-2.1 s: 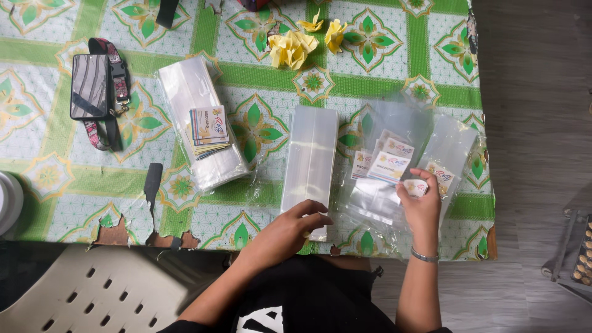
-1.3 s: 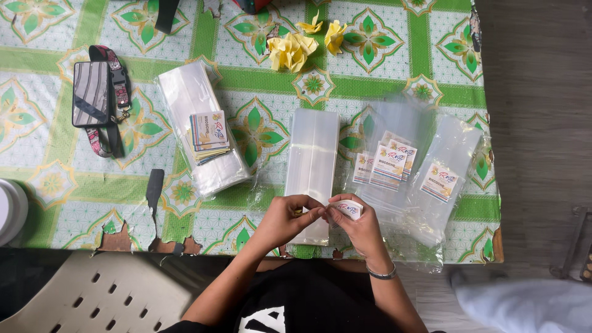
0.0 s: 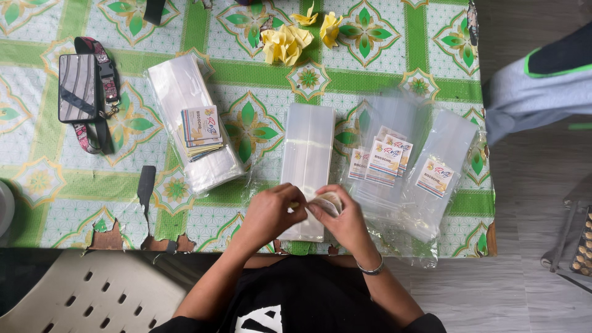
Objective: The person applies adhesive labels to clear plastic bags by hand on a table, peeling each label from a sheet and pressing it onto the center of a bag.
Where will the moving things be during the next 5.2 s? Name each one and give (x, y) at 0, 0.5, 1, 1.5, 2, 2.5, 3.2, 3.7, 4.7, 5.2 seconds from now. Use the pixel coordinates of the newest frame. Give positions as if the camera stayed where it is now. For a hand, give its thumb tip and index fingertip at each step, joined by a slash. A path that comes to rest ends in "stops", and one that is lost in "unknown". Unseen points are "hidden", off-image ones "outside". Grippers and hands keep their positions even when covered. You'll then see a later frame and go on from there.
curled bunch of printed labels: (328, 203) (330, 202) (338, 201) (338, 205) (344, 202) (368, 195) (337, 184) (330, 186) (350, 203) (409, 179)
clear plastic bag: (307, 170) (307, 170) (307, 170) (307, 170) (307, 170) (307, 170) (307, 170) (307, 170) (307, 170) (383, 153)
printed adhesive label: hidden (307, 177) (308, 186) (318, 183) (314, 193) (333, 188) (308, 181) (306, 181) (303, 181) (381, 158)
left hand: (302, 206)/(299, 201) (310, 201)/(304, 195) (318, 213)/(299, 198) (314, 208)/(306, 200) (303, 208)/(300, 208) (308, 223)/(296, 199) (296, 185)/(288, 186) (290, 150)/(283, 148) (296, 207)/(292, 206) (324, 226)/(319, 221)
right hand: (315, 206)/(321, 194) (315, 198)/(325, 181) (317, 199)/(326, 186) (316, 203)/(325, 193) (320, 204)/(329, 194) (348, 194)/(357, 183) (320, 180)/(333, 176) (317, 187)/(314, 175) (337, 198)/(336, 190) (395, 178)/(405, 163)

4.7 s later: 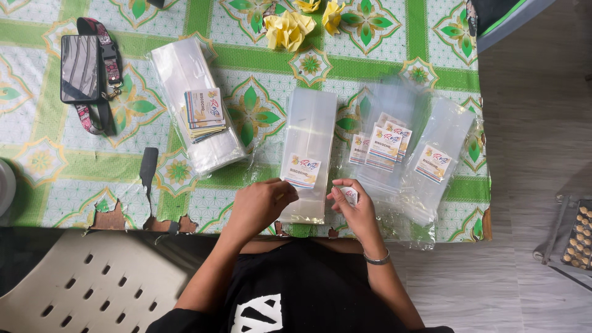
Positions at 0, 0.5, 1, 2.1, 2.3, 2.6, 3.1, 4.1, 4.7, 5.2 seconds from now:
curled bunch of printed labels: (348, 195) (406, 174) (344, 199) (338, 199) (341, 189) (344, 187) (341, 181) (336, 187) (367, 184) (348, 174)
clear plastic bag: (308, 155) (382, 145) (390, 146) stops
printed adhesive label: (302, 171) (380, 150) (387, 150) stops
printed adhesive label: hidden hidden hidden hidden hidden hidden hidden (313, 166) (337, 179) (316, 167)
wad of yellow backing paper: hidden hidden hidden (296, 193) (296, 191) (297, 187) (299, 180) (293, 181) (259, 177) hidden
left hand: (295, 197)/(291, 196) (323, 215)/(318, 211) (321, 199)/(321, 191) (323, 195)/(321, 197) (318, 194)/(312, 191) (318, 192)/(316, 188) (312, 182)/(309, 175) (307, 186)/(305, 181) (290, 178)/(274, 171) (298, 169)/(294, 167)
right hand: (335, 190)/(334, 183) (392, 172)/(402, 158) (330, 197)/(327, 183) (320, 203)/(322, 190) (324, 191)/(325, 182) (323, 187)/(328, 178) (325, 180)/(336, 167) (316, 185)/(329, 174) (350, 182)/(360, 170) (328, 171)/(340, 156)

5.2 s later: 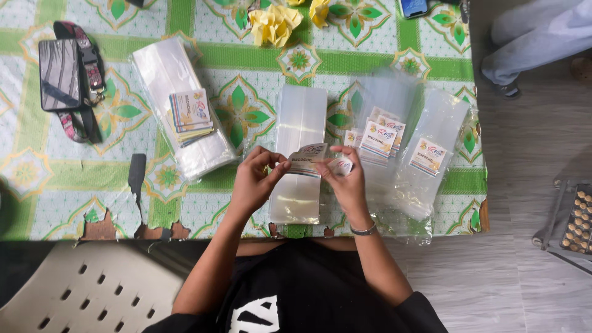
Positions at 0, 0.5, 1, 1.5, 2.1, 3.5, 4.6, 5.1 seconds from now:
curled bunch of printed labels: (340, 166) (322, 173) (323, 169) (339, 179) (341, 184) (324, 178) (331, 160) (328, 160)
clear plastic bag: (299, 154) (299, 154) (299, 154) (299, 154) (317, 152) (376, 139) stops
printed adhesive label: (307, 160) (300, 163) (299, 160) (297, 159) (312, 172) (375, 145) stops
printed adhesive label: hidden hidden hidden hidden hidden hidden (313, 125) (304, 151)
left hand: (288, 163)/(285, 162) (287, 171)/(279, 169) (297, 209)/(294, 190) (283, 204)/(288, 202) (316, 220)/(322, 213) (303, 181)/(301, 183) (291, 148)/(286, 142) (297, 168)/(292, 163)
right hand: (319, 164)/(332, 148) (307, 171)/(315, 165) (308, 171)/(313, 156) (319, 177)/(325, 167) (320, 191)/(326, 173) (307, 182)/(309, 172) (305, 158)/(321, 140) (306, 164)/(320, 146)

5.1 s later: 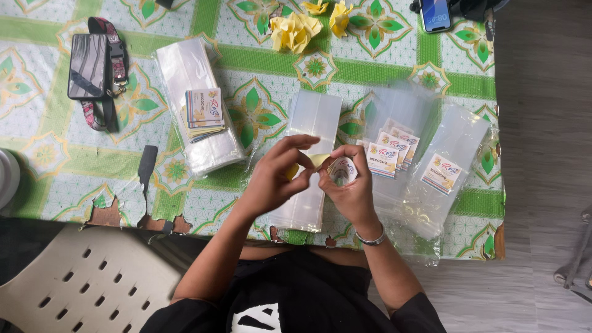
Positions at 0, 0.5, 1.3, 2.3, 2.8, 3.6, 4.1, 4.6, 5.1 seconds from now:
curled bunch of printed labels: (341, 171) (365, 173) (337, 188) (353, 179) (398, 189) (347, 187) (336, 180) (349, 146) (364, 156)
clear plastic bag: (307, 160) (307, 160) (307, 160) (307, 160) (355, 163) (385, 140) stops
printed adhesive label: (319, 160) (334, 180) (313, 176) (316, 167) (351, 166) (383, 147) stops
wad of yellow backing paper: (291, 171) hidden hidden hidden hidden hidden hidden (304, 149) (282, 141)
left hand: (311, 176)/(306, 171) (317, 199)/(306, 179) (301, 179)/(294, 178) (303, 206)/(304, 205) (351, 251)/(352, 238) (319, 188)/(319, 184) (312, 180)/(309, 182) (320, 151)/(319, 146) (300, 134)/(294, 130)
right hand: (320, 173)/(335, 157) (342, 175)/(355, 159) (319, 187)/(335, 178) (333, 177)/(342, 167) (374, 184)/(382, 178) (328, 187)/(333, 175) (320, 184)/(319, 174) (328, 145)/(332, 136) (336, 147)/(360, 127)

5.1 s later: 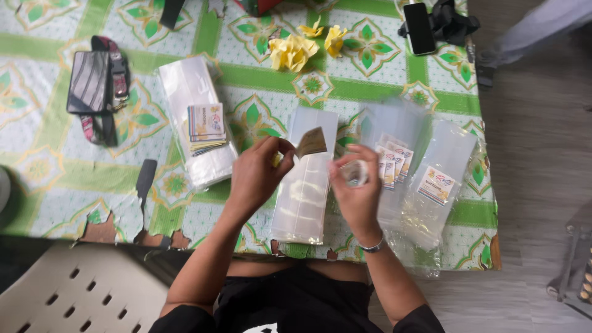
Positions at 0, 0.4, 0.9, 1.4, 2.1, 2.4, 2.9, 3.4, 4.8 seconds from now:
curled bunch of printed labels: (354, 173) (321, 186) (326, 203) (350, 202) (339, 192) (336, 191) (326, 197) (334, 206) (414, 200)
printed adhesive label: (311, 143) (308, 166) (311, 185) (318, 200) (309, 181) (309, 181) stops
wad of yellow backing paper: (277, 160) (281, 179) (286, 201) (235, 187) hidden hidden hidden hidden hidden
left hand: (294, 154)/(289, 150) (302, 183)/(296, 176) (298, 204)/(295, 196) (216, 164)/(218, 153) (296, 182)/(293, 180) (296, 185)/(293, 184) (294, 159)/(287, 150) (294, 254)/(304, 226) (265, 202)/(261, 189)
right hand: (328, 165)/(350, 146) (304, 184)/(314, 165) (306, 202)/(315, 183) (332, 202)/(341, 188) (320, 188)/(330, 176) (319, 189)/(334, 181) (321, 204)/(312, 188) (321, 197)/(326, 191) (398, 188)/(414, 178)

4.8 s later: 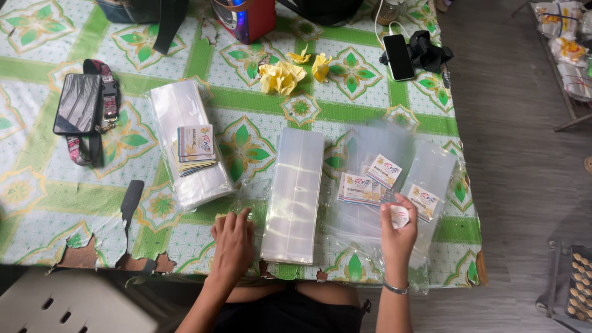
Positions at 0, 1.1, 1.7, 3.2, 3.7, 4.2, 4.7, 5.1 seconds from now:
curled bunch of printed labels: (398, 216) (360, 206) (378, 213) (328, 192) (326, 192) (329, 196) (353, 199) (329, 205)
printed adhesive label: hidden hidden hidden hidden hidden (299, 170) (311, 193) (295, 206)
wad of yellow backing paper: hidden hidden (289, 72) (279, 102) stops
left hand: (253, 223)/(249, 209) (242, 167)/(226, 198) (305, 73)/(300, 74) (297, 198)/(303, 190) (299, 194)/(300, 189) (302, 194)/(295, 187) (266, 174)/(255, 167) (288, 205)/(282, 202)
right hand: (383, 205)/(397, 196) (348, 200)/(356, 188) (358, 205)/(360, 189) (309, 194)/(310, 187) (307, 194)/(310, 185) (308, 195)/(320, 184) (332, 197)/(344, 189) (305, 209)/(315, 197)

